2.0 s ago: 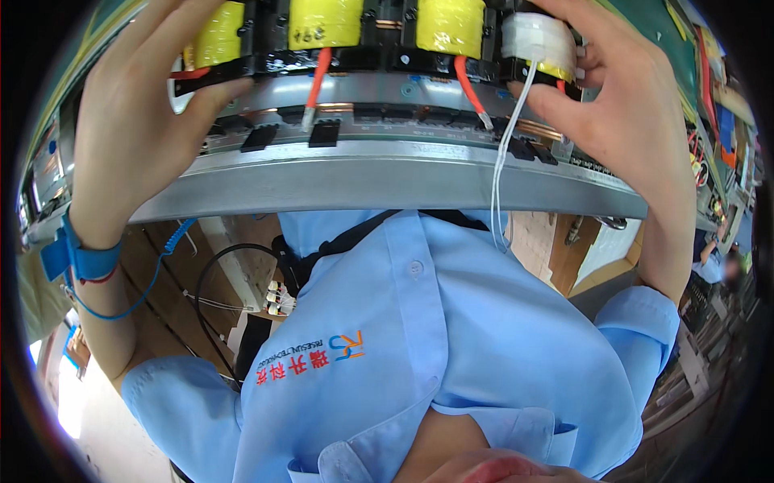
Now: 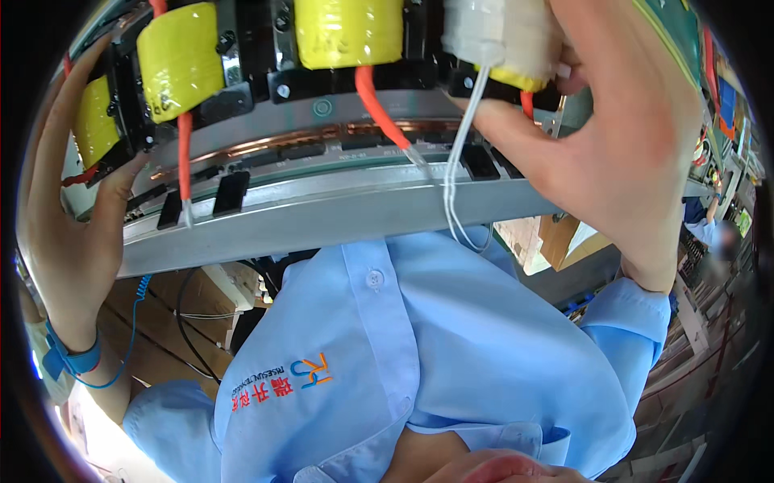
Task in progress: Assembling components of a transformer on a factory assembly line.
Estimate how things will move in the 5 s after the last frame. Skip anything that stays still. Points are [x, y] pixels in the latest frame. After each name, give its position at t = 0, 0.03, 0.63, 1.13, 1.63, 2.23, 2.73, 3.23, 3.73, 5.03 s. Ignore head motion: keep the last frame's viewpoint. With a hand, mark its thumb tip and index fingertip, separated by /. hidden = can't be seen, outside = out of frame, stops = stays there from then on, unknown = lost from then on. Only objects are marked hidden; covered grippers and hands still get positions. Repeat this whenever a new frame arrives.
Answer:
white cable with connector: [453, 169] [453, 169] [453, 169] [460, 151] [616, 404] hidden [168, 69] [272, 22] [288, 34] outside
left hand: [109, 155]/[100, 67] [105, 155]/[98, 71] [127, 138]/[116, 30] unknown
right hand: [518, 82]/outside [515, 79]/outside [500, 71]/outside [486, 238]/[478, 228] [635, 311]/[616, 275] unknown

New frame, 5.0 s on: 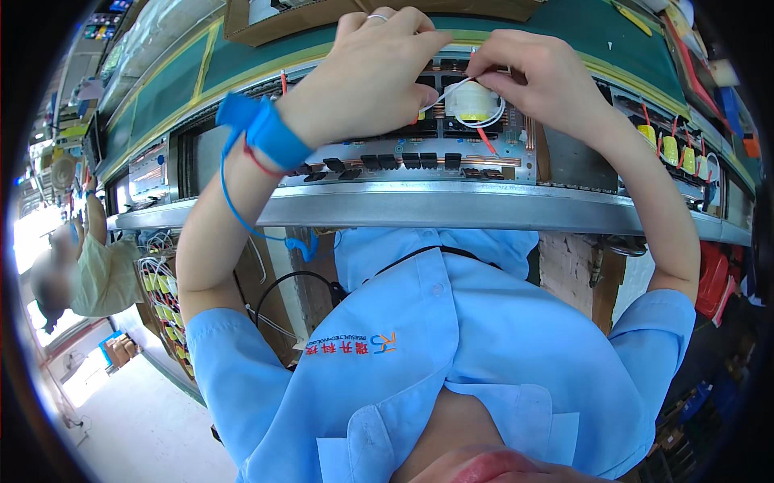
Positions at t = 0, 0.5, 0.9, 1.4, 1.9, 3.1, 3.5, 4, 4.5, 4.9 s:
circuit board with four mounted transformers: [393, 130] [393, 130] [393, 130] [393, 130] [393, 130] [393, 130] [404, 116] [508, 125] [565, 128] [649, 156]
white cable with connector: [450, 91] [436, 103] [494, 102] [497, 98] hidden [387, 122] stops
left hand: [427, 87]/[445, 47] [444, 86]/[465, 48] [448, 115]/[485, 94] [482, 127]/[469, 106] [509, 112]/[471, 88] [226, 102]/[230, 121] [262, 117]/[284, 159] [370, 110]/[379, 142] [425, 109]/[440, 125] [561, 105]/[550, 144]
right hand: [485, 79]/[475, 69] [484, 75]/[494, 56] [487, 74]/[494, 61] [490, 82]/[498, 63] [490, 78]/[494, 63] [519, 206]/[513, 180] [460, 216]/[448, 202] [403, 186]/[371, 143] [428, 150]/[398, 99] [572, 153]/[585, 94]

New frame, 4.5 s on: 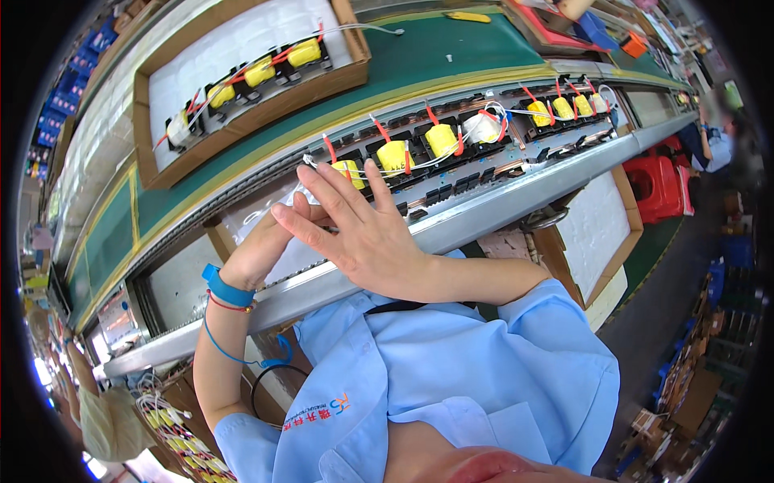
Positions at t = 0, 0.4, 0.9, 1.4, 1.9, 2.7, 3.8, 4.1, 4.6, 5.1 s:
circuit board with four mounted transformers: [429, 159] [523, 136] [590, 113] [590, 111] [601, 110] stops
circuit board with copper bars: [117, 324] [117, 324] [117, 324] [117, 324] [126, 294] [125, 332] [285, 225] [295, 213] stops
left hand: [308, 203]/[333, 206] [416, 143]/[432, 176] [422, 175]/[425, 167] [213, 187]/[235, 167] [95, 295]/[94, 300] [107, 321]/[108, 332] [229, 238]/[194, 220] [134, 47]/[127, 53] [59, 152]/[59, 159] [100, 274]/[88, 269]
right hand: [325, 234]/[282, 207] [447, 176]/[430, 124] [547, 143]/[600, 106] [568, 119]/[608, 96] [458, 34]/outside [406, 66]/[358, 17] [293, 235]/[207, 256] [258, 435]/[177, 370] outside/[237, 422] outside/[224, 433]

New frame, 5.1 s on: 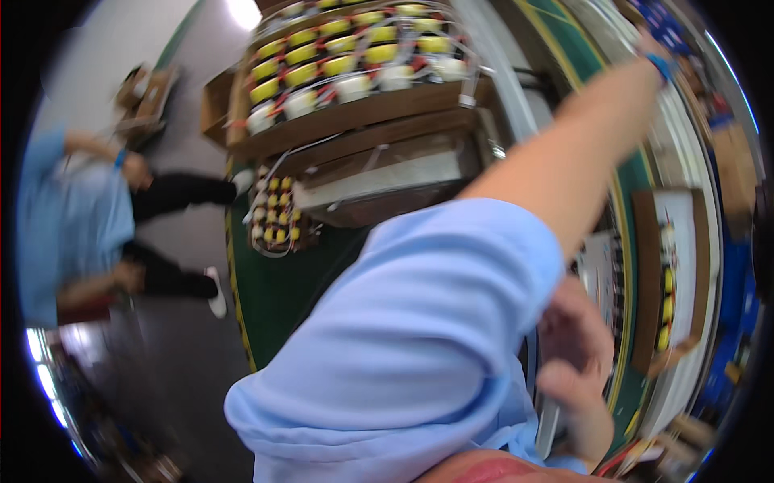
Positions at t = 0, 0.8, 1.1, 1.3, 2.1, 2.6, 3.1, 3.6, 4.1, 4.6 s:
cardboard tray with white foam lining: [671, 278] [671, 278] [680, 249] [673, 243] stops
white-taped transformer: [668, 235] [656, 206] [648, 198] [670, 206] [700, 354] [667, 353] stops
yellow-taped transformer: [669, 280] [669, 280] [669, 280] [669, 280] [669, 280] [665, 248] [683, 223] [643, 106] [602, 102] [626, 126]
yellow-taped transformer: [668, 310] [668, 310] [668, 310] [668, 310] [668, 310] [668, 310] [671, 282] [683, 299] stops
left hand: [544, 34]/[540, 13] [659, 157]/[656, 139] [649, 139]/[647, 131] [651, 141]/[649, 133] [670, 228]/[684, 216] [643, 251]/[663, 236] [664, 220]/[678, 199] [621, 94]/[652, 96] [586, 90]/[610, 103] [668, 235]/[680, 241]
right hand: [513, 420]/[527, 282] [651, 206]/[669, 181] [647, 215]/[649, 182] [658, 211]/[675, 184] [692, 361]/[711, 341] [675, 340]/[692, 326] [654, 279]/[662, 272] [665, 289]/[675, 280] [668, 281]/[685, 264] [667, 288]/[691, 272]

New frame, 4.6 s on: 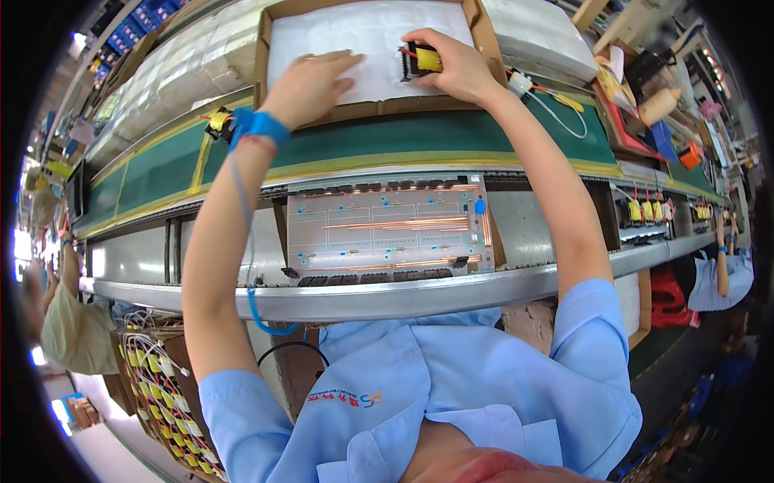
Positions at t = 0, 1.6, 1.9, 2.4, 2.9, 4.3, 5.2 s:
cardboard tray with white foam lining: [375, 54] [375, 54] [384, 55] [385, 46] [377, 52] [687, 405] hidden
yellow-taped transformer: [423, 59] [521, 112] [524, 115] stops
yellow-taped transformer: hidden [467, 77] [436, 66] [410, 20] [431, 58] [444, 19] [348, 107]
left hand: [344, 79]/[359, 56] [486, 79]/[457, 64] [453, 52]/[434, 59] outside [426, 31]/[411, 42] outside [348, 135]/[369, 77]
right hand: [419, 79]/[405, 40] [514, 120]/[527, 95] [480, 103]/[483, 96] [456, 90]/[469, 83] [447, 89]/[451, 89] [657, 406]/[655, 413] [609, 199]/[607, 165]

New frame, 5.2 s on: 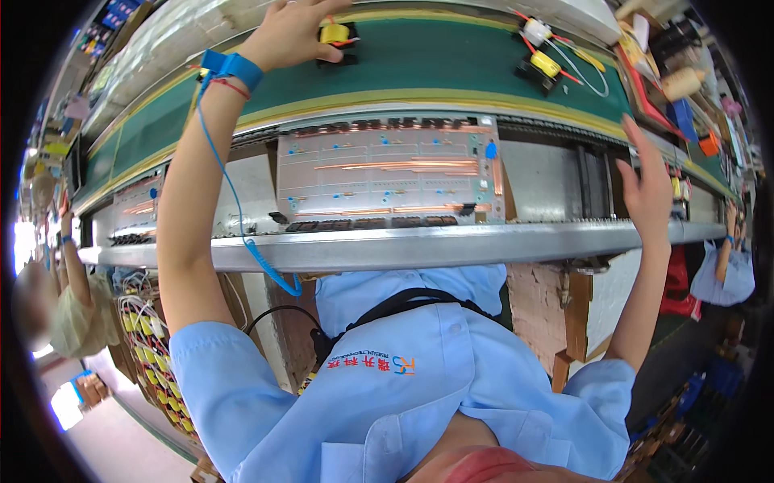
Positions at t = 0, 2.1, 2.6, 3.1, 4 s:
yellow-taped transformer: [542, 69] hidden hidden hidden [418, 153]
yellow-taped transformer: [337, 39] [324, 168] [332, 169] [339, 167] [350, 156]
left hand: [339, 71]/[363, 9] [312, 200]/[326, 134] [318, 197]/[345, 139] [334, 194]/[356, 133] [336, 196]/[341, 139]

